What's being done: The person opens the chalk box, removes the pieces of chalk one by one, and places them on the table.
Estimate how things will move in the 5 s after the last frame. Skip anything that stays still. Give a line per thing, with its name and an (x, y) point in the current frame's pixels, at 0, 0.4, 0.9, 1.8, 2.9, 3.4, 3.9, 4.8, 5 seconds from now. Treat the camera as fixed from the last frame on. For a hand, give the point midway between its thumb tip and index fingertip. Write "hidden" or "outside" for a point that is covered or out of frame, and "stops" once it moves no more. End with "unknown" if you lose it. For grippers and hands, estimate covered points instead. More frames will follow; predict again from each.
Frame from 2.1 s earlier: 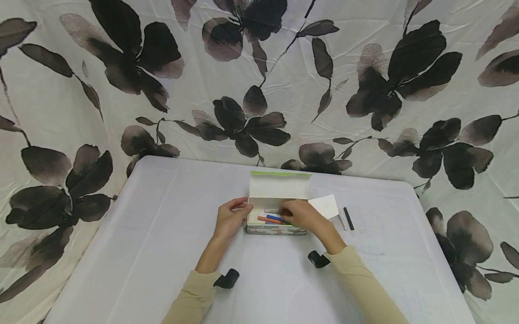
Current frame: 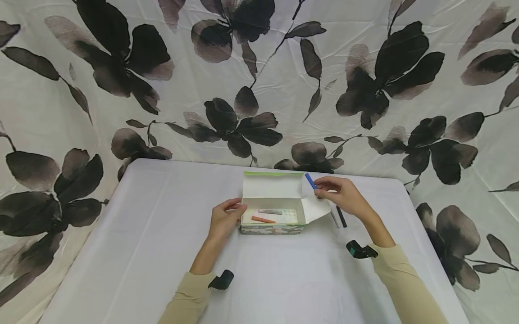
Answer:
dark blue chalk stick: (311, 183) (331, 181) (343, 192) (349, 213) stops
right hand: (307, 188) (325, 186) (336, 197) (343, 216) (336, 190) (315, 182) (286, 191) (261, 214) (260, 215)

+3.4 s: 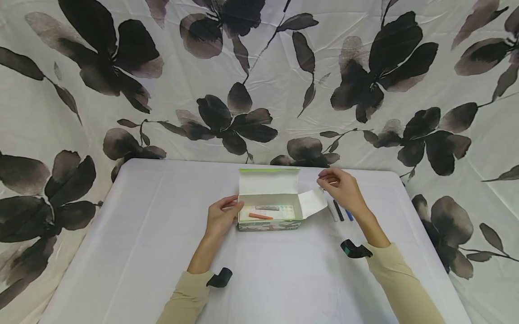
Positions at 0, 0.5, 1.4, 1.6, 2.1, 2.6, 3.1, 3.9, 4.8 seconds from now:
orange chalk stick: (260, 216) (260, 216) (260, 216) (259, 216) (257, 219) (259, 217) (267, 209) (296, 185) (338, 184)
right hand: (311, 178) (282, 188) (257, 212) (257, 213) (256, 216) (256, 216) (264, 209) (292, 189) (331, 185)

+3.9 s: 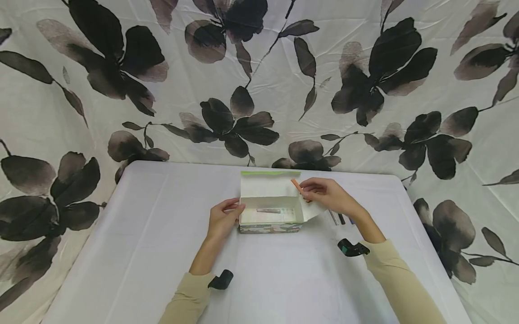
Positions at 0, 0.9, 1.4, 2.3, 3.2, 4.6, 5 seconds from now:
orange chalk stick: (298, 187) (339, 187) (354, 195) (353, 209) stops
right hand: (293, 191) (333, 188) (346, 197) (347, 210) (345, 191) (287, 187) (271, 201)

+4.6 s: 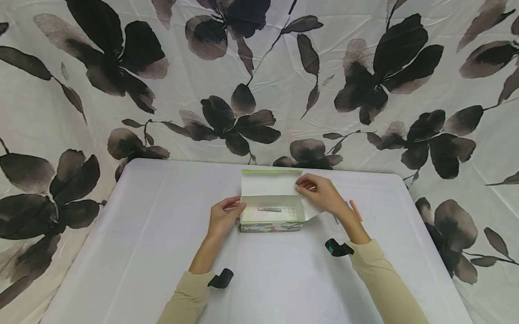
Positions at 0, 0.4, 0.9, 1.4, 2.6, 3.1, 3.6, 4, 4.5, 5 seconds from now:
light blue chalk stick: hidden hidden hidden hidden (273, 206) (294, 196) (317, 190) (333, 189) (351, 195) (360, 202)
right hand: (288, 186) (273, 200) (261, 214) (260, 219) (266, 206) (282, 192) (306, 183) (323, 182) (340, 189) (350, 195)

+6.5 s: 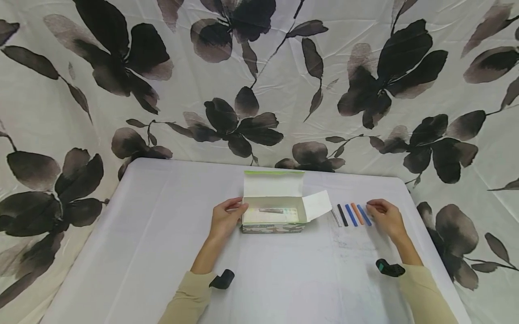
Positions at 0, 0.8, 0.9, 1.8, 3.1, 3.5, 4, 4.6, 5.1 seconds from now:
red chalk stick: hidden hidden hidden hidden hidden hidden (271, 211) (288, 203) (300, 205)
right hand: (358, 203) (344, 189) (340, 187) (294, 187) (259, 220) (260, 222) (263, 214) (275, 198) (288, 199)

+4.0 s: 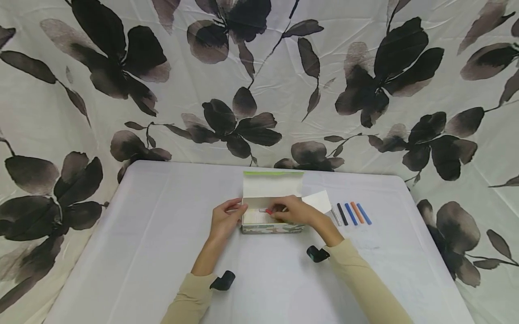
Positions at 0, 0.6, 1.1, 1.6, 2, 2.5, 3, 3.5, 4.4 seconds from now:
red chalk stick: (270, 212) (287, 203) (299, 205) (317, 211) (330, 218) (342, 230) (345, 239) (342, 243) (343, 239)
right hand: (263, 214) (274, 198) (287, 199) (306, 205) (320, 211) (331, 221) (334, 229) (331, 233) (334, 204)

